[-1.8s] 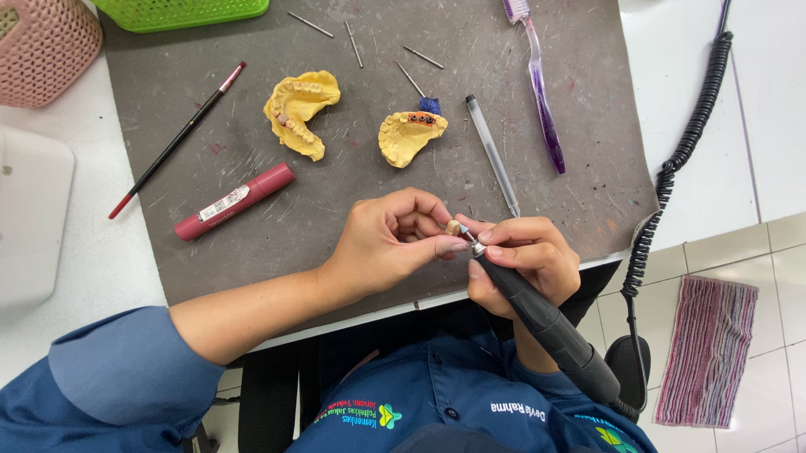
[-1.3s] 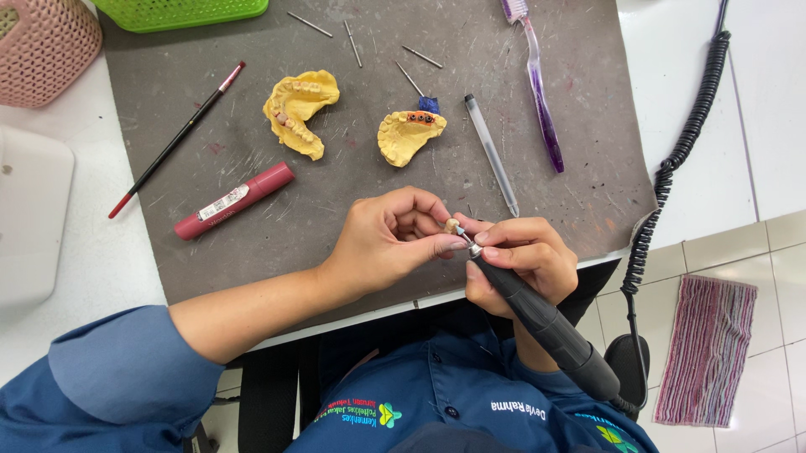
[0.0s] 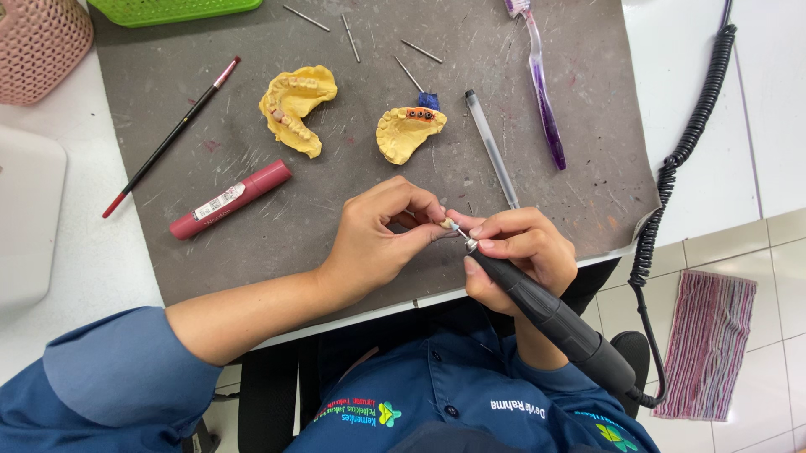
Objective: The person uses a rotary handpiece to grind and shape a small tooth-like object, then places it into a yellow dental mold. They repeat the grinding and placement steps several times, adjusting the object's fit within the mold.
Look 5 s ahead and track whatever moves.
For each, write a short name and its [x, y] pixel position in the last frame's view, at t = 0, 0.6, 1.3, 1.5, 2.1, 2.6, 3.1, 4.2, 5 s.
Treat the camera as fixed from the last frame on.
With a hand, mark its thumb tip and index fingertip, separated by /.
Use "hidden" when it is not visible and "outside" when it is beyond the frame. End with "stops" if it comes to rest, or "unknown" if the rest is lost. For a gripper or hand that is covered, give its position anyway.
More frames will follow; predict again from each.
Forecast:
left hand: [439, 227]/[437, 218] [437, 224]/[435, 214] [437, 225]/[435, 215] [440, 228]/[437, 216] [444, 232]/[438, 219] [452, 239]/[441, 225] [453, 239]/[444, 224] [446, 234]/[437, 222] [444, 232]/[436, 222]

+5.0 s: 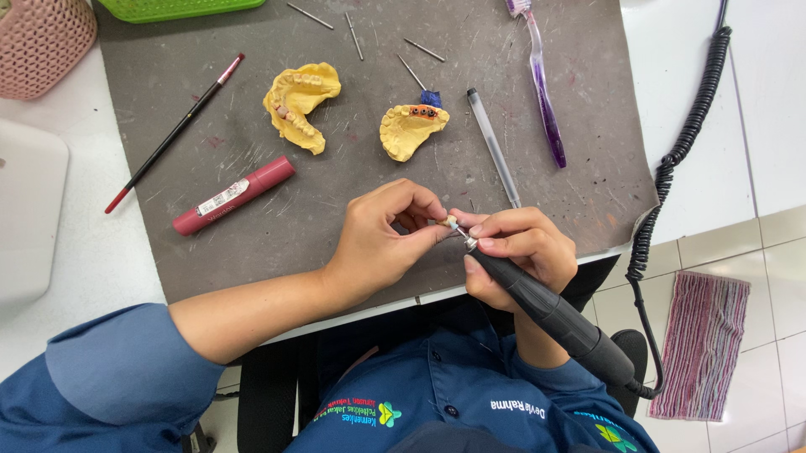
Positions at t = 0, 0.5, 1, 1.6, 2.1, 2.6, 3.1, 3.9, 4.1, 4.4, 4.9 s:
black rotary handpiece: [554, 315] [550, 315] [549, 315] [551, 315] [559, 301] [562, 301] [561, 304] [562, 300] [560, 302] [628, 269] outside
left hand: [445, 228]/[438, 217] [440, 224]/[437, 214] [442, 225]/[440, 215] [443, 224]/[439, 212] [452, 227]/[446, 213] [452, 223]/[452, 207] [449, 223]/[450, 207] [446, 224]/[448, 208] [445, 221]/[444, 206] [450, 217]/[459, 194] [433, 227]/[463, 213]
right hand: [465, 250]/[486, 240] [463, 250]/[484, 237] [464, 251]/[486, 241] [464, 246]/[488, 238] [486, 229]/[509, 218] [476, 239]/[497, 224] [473, 241]/[493, 227] [471, 237]/[490, 225] [468, 241]/[489, 230] [553, 204]/[558, 194] outside

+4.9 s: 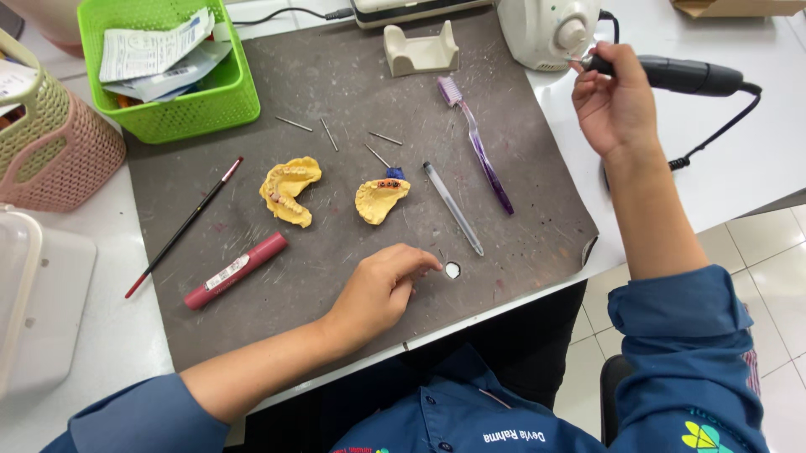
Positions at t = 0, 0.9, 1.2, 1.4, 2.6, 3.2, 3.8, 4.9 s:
black rotary handpiece: [667, 74] [662, 56] [652, 56] [648, 53] [504, 120] [505, 122] [504, 115] [504, 115]
small tooth-like dental piece: hidden [418, 245] [415, 242] [411, 234] [387, 182] stops
left hand: [412, 277]/[436, 262] [418, 255]/[416, 210] [413, 251]/[420, 224] [415, 258]/[420, 246] [383, 185]/[386, 172] [384, 189]/[387, 175] [377, 199]/[395, 178] [384, 192]/[386, 178]
right hand: [605, 42]/[599, 50] [603, 46]/[591, 45] [605, 48]/[599, 53] [608, 44]/[608, 48] [490, 131]/[520, 150] [493, 135]/[520, 153] [500, 128]/[523, 148] [503, 118]/[512, 113]

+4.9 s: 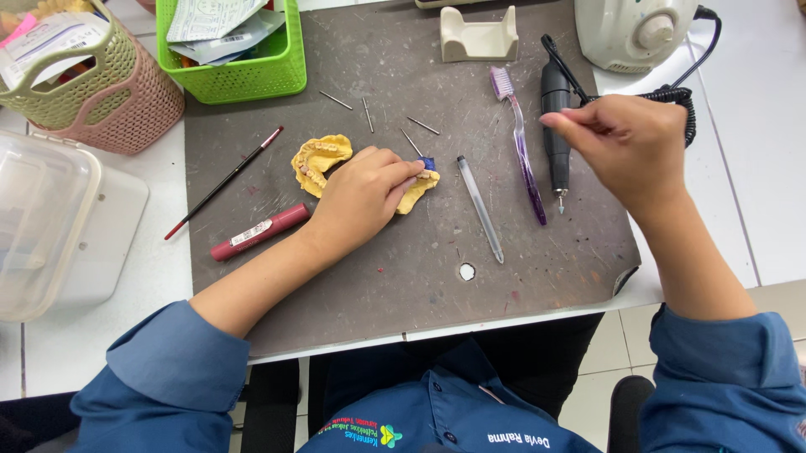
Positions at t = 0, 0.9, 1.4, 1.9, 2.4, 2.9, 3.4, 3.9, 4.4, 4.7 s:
right hand: [557, 122]/[569, 117] [442, 157]/[442, 145] [445, 168]/[440, 162] [435, 170]/[432, 167] [429, 163]/[434, 157] [435, 169]/[442, 171] [433, 165]/[442, 169] [431, 171]/[440, 173] [436, 167]/[446, 172] [437, 167]/[447, 172]

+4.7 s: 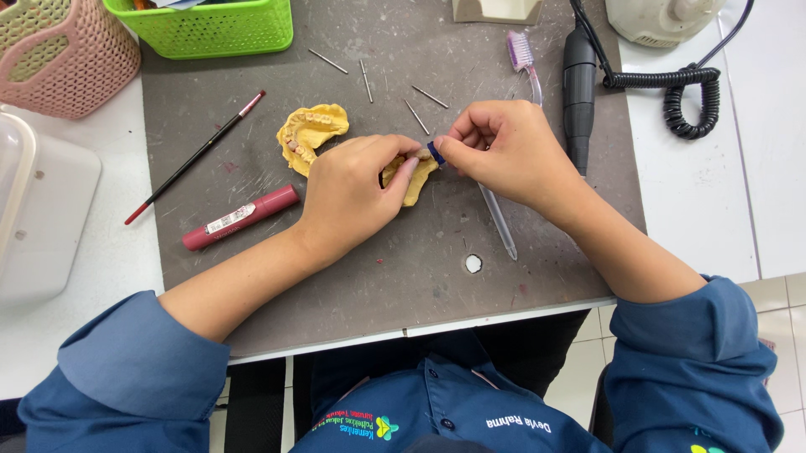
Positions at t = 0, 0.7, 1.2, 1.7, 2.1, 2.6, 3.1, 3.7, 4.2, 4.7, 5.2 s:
small blue and red articulating paper: [436, 152] [439, 148] [436, 153] [430, 151] [432, 141] [433, 154] [435, 145] [432, 147] [431, 147] [458, 106] [462, 119]
left hand: [413, 162]/[414, 153] [418, 165]/[414, 151] [422, 167]/[413, 158] [424, 165]/[413, 156] [424, 162]/[413, 160] [424, 160]/[412, 161] [422, 166]/[413, 162] [424, 164]/[415, 160] [425, 158]/[412, 161] [422, 159]/[412, 158] [427, 158]/[436, 143]
right hand: [441, 143]/[451, 149] [446, 140]/[455, 145] [443, 144]/[448, 144] [435, 144]/[444, 143] [435, 146]/[447, 144] [444, 163]/[446, 158] [446, 149]/[452, 149] [442, 154]/[448, 149] [439, 156]/[441, 151] [464, 116]/[464, 107] [482, 86]/[484, 91]

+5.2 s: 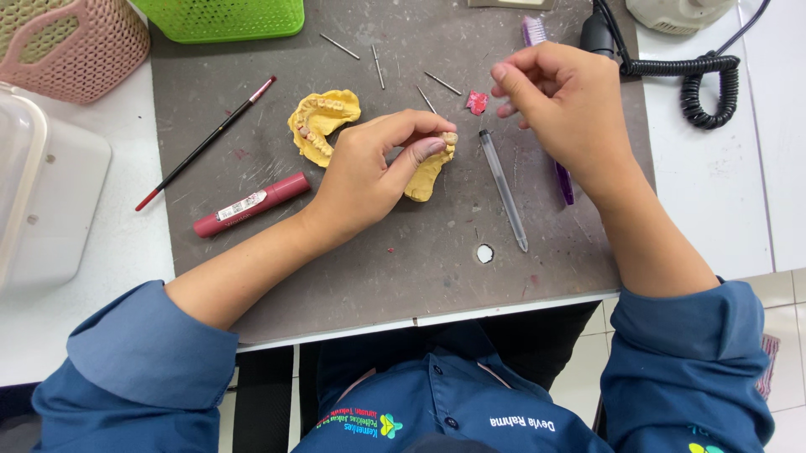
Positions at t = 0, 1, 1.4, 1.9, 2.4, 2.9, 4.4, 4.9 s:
black rotary handpiece: [597, 44] [604, 83] outside [756, 21] [746, 47] [749, 38] hidden hidden
small tooth-like dental piece: [448, 137] [513, 313] [513, 310] [497, 212] [431, 167] [395, 118] [375, 64] [400, 66]
left hand: [440, 144]/[449, 129] [502, 318]/[510, 309] [499, 315]/[508, 308] [485, 215]/[498, 203] [419, 170]/[427, 160] [385, 125]/[390, 115] [371, 76]/[370, 64] [395, 76]/[391, 60]
right hand: [496, 71]/[498, 76] [607, 72]/[610, 98] outside outside/[745, 1] outside outside unknown

